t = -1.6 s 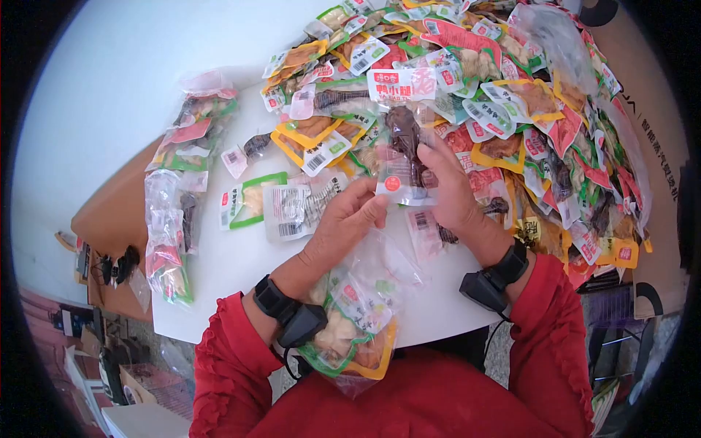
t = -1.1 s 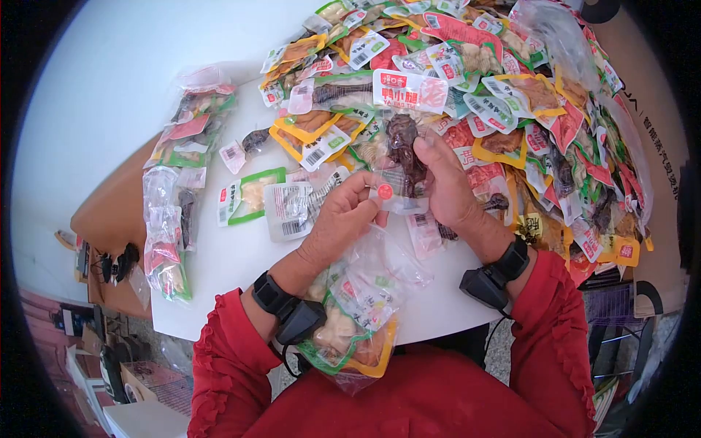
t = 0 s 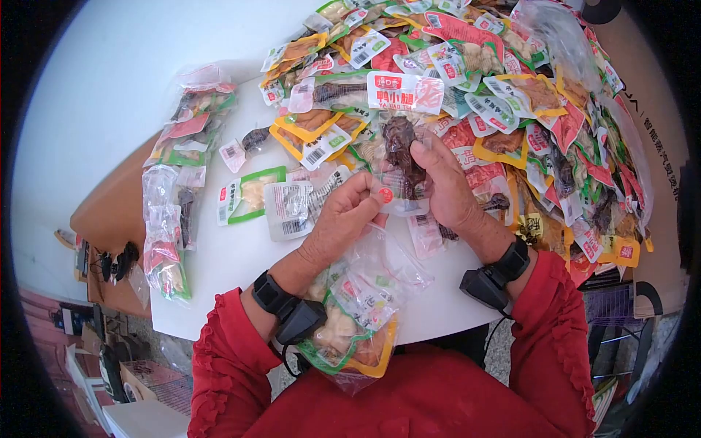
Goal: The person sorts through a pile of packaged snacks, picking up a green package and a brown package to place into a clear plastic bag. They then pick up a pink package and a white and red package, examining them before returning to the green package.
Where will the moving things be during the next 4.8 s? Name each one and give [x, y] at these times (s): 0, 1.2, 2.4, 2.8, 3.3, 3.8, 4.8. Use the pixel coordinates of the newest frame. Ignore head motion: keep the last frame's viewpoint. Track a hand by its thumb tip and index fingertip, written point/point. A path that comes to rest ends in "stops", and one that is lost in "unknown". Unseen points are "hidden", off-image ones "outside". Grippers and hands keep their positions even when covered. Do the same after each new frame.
brown duck leg snack packet: [402, 145] [407, 140] [347, 244] [340, 255] hidden hidden hidden
clear plastic bag of assorted snacks: [356, 310] [331, 296] [340, 299] [339, 299] [360, 292] [363, 301] [356, 303]
left hand: [383, 196]/[382, 200] [350, 182]/[347, 188] [376, 185]/[368, 184] [373, 197]/[369, 200] [374, 193]/[377, 186] [392, 239]/[390, 231] [382, 228]/[378, 223]
right hand: [418, 144]/[396, 134] [447, 119]/[435, 111] [367, 224]/[361, 220] [373, 257]/[360, 250] [384, 206]/[381, 210] [387, 178]/[376, 173] [359, 175]/[350, 163]

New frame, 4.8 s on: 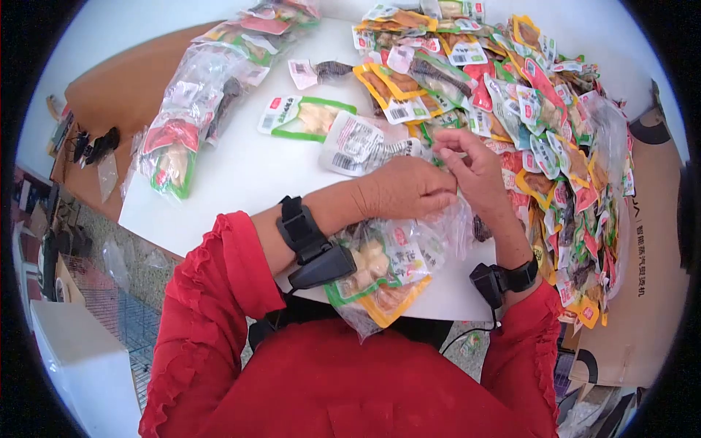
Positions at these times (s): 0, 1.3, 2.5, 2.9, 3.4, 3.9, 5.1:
clear plastic bag of assorted snacks: [389, 263] [400, 262] [402, 264] [402, 265] [405, 254] stops
pink and white snack packet: [370, 148] [451, 149] [457, 159] [456, 155] [445, 139] stops
left hand: [448, 202]/[440, 197] [451, 163]/[449, 164] [445, 167]/[446, 163] [441, 150]/[443, 155] [432, 135]/[438, 139] [440, 142]/[441, 142] [444, 151]/[443, 143]
right hand: [444, 150]/[439, 137] [473, 159]/[468, 155] [475, 166]/[469, 169] [483, 159]/[473, 163] [479, 157]/[477, 142] [479, 155]/[472, 144] unknown

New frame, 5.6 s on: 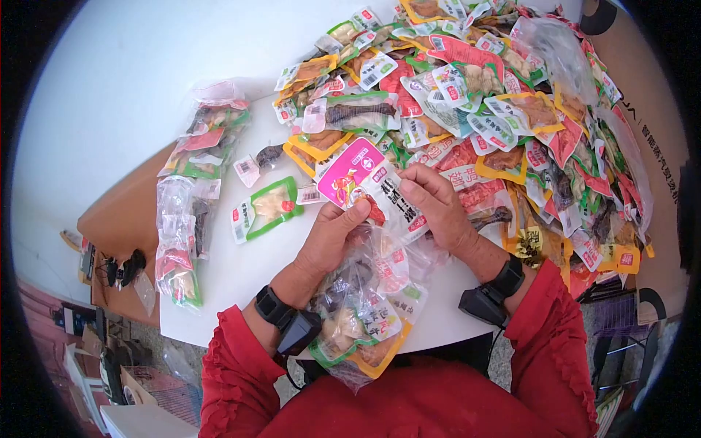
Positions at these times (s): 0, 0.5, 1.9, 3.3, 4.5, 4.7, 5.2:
brown duck leg snack packet: [359, 279] [357, 283] [361, 279] [360, 280] [355, 309] hidden hidden
clear plastic bag of assorted snacks: [365, 309] [364, 311] [367, 305] [366, 309] [361, 311] [359, 320] [351, 310]
pink and white snack packet: [372, 192] [378, 197] [369, 177] [383, 194] [374, 210] [376, 297] [355, 313]
left hand: [361, 200]/[369, 195] [369, 206]/[379, 208] [346, 191]/[355, 185] [339, 184]/[359, 188] [347, 220]/[347, 217] [358, 221]/[354, 213] [329, 216]/[324, 214]
right hand: [402, 186]/[400, 192] [401, 188]/[400, 194] [407, 171]/[398, 158] [422, 171]/[410, 163] [388, 192]/[375, 178] [373, 267]/[355, 260] [375, 238]/[364, 181]

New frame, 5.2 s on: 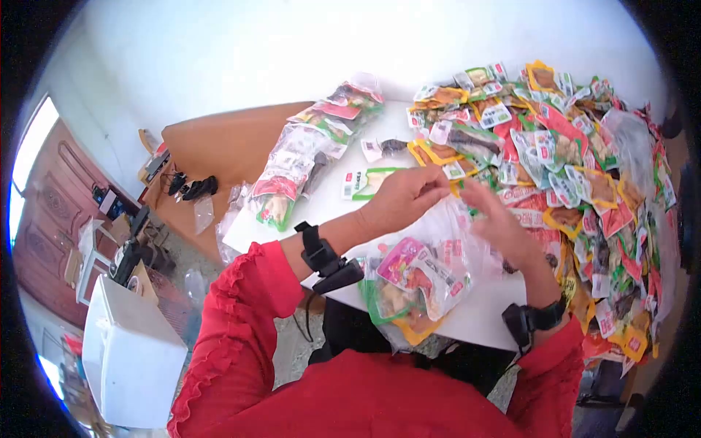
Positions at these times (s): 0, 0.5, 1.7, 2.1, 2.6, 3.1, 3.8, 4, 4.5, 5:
clear plastic bag of assorted snacks: [422, 274] [413, 274] [390, 88] [389, 82] [385, 91] stops
pink and white snack packet: [425, 276] [420, 275] [397, 93] [398, 86] [393, 100] stops
empty clear zip bag with red seal: [666, 257] [666, 257] [666, 257] [666, 257] [666, 257] [666, 257] [666, 257] [663, 258] [557, 210] [449, 198]
left hand: [443, 193]/[440, 191] [423, 237]/[437, 219] [376, 67]/[365, 70] [385, 69]/[375, 80] [390, 91]/[382, 87] [426, 136]/[431, 113] [434, 328]/[469, 284] [421, 342]/[457, 301] [493, 290]/[508, 229] [425, 200]/[431, 214]
right hand: [467, 221]/[470, 184] [456, 231]/[451, 225] [465, 224]/[462, 208] [462, 226]/[459, 212] [463, 227]/[460, 216] [463, 229]/[462, 224] [651, 264]/[655, 257] [660, 276]/[662, 276] [645, 208]/[620, 221] [527, 257]/[537, 219]

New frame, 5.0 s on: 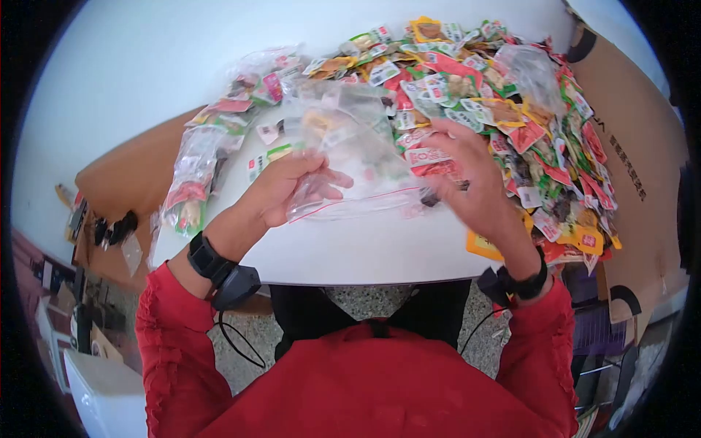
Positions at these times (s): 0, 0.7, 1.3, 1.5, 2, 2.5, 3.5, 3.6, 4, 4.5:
empty clear zip bag with red seal: [348, 153] [286, 236] [323, 261] [322, 254] [334, 253] [334, 270] [356, 281] [355, 280] [350, 266] [340, 256]
left hand: [321, 154]/[329, 165] [313, 355]/[328, 342] [357, 206]/[365, 194] [359, 188]/[363, 180] [365, 181]/[371, 175] [365, 202]/[370, 196] [377, 205]/[375, 202] [378, 205]/[374, 203] [363, 179]/[363, 177] [352, 171]/[361, 150]
right hand: [435, 176]/[433, 138] [376, 202]/[370, 196] [381, 215]/[372, 208] [384, 213]/[373, 180] [388, 202]/[381, 182] [385, 207]/[385, 197] [381, 166]/[378, 159] [386, 154]/[384, 147] [395, 154]/[393, 146] [397, 169]/[395, 167]

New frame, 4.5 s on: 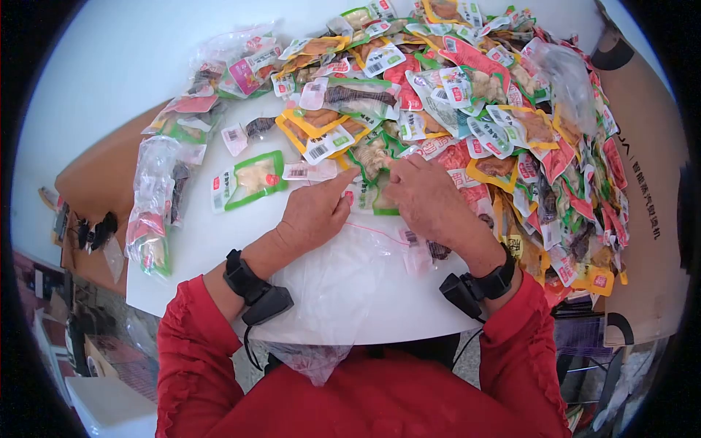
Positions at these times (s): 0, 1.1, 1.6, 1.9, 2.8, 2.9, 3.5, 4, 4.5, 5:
empty clear zip bag with red seal: [329, 287] [325, 294] [333, 309] [328, 308] [331, 307] [331, 308] [335, 303] stops
green and white snack packet: [372, 197] [345, 188] [357, 210] [360, 214] [366, 211] [366, 212] [368, 208] [372, 199] [367, 187] [378, 171]
left hand: [342, 200]/[354, 171] [335, 168]/[349, 177] [347, 189]/[359, 181] [339, 180]/[356, 191] [339, 179]/[351, 200] [338, 178]/[350, 201] [367, 212]/[373, 188] [377, 229]/[384, 187] [375, 222]/[378, 179] [369, 215]/[378, 201]
right hand: [402, 202]/[399, 197] [380, 201]/[381, 190] [366, 191]/[366, 182] [375, 182]/[367, 184] [386, 173]/[380, 187] [385, 174]/[381, 187] [390, 167]/[381, 174] [404, 156]/[390, 169] [378, 177]/[377, 172] [393, 168]/[394, 151]

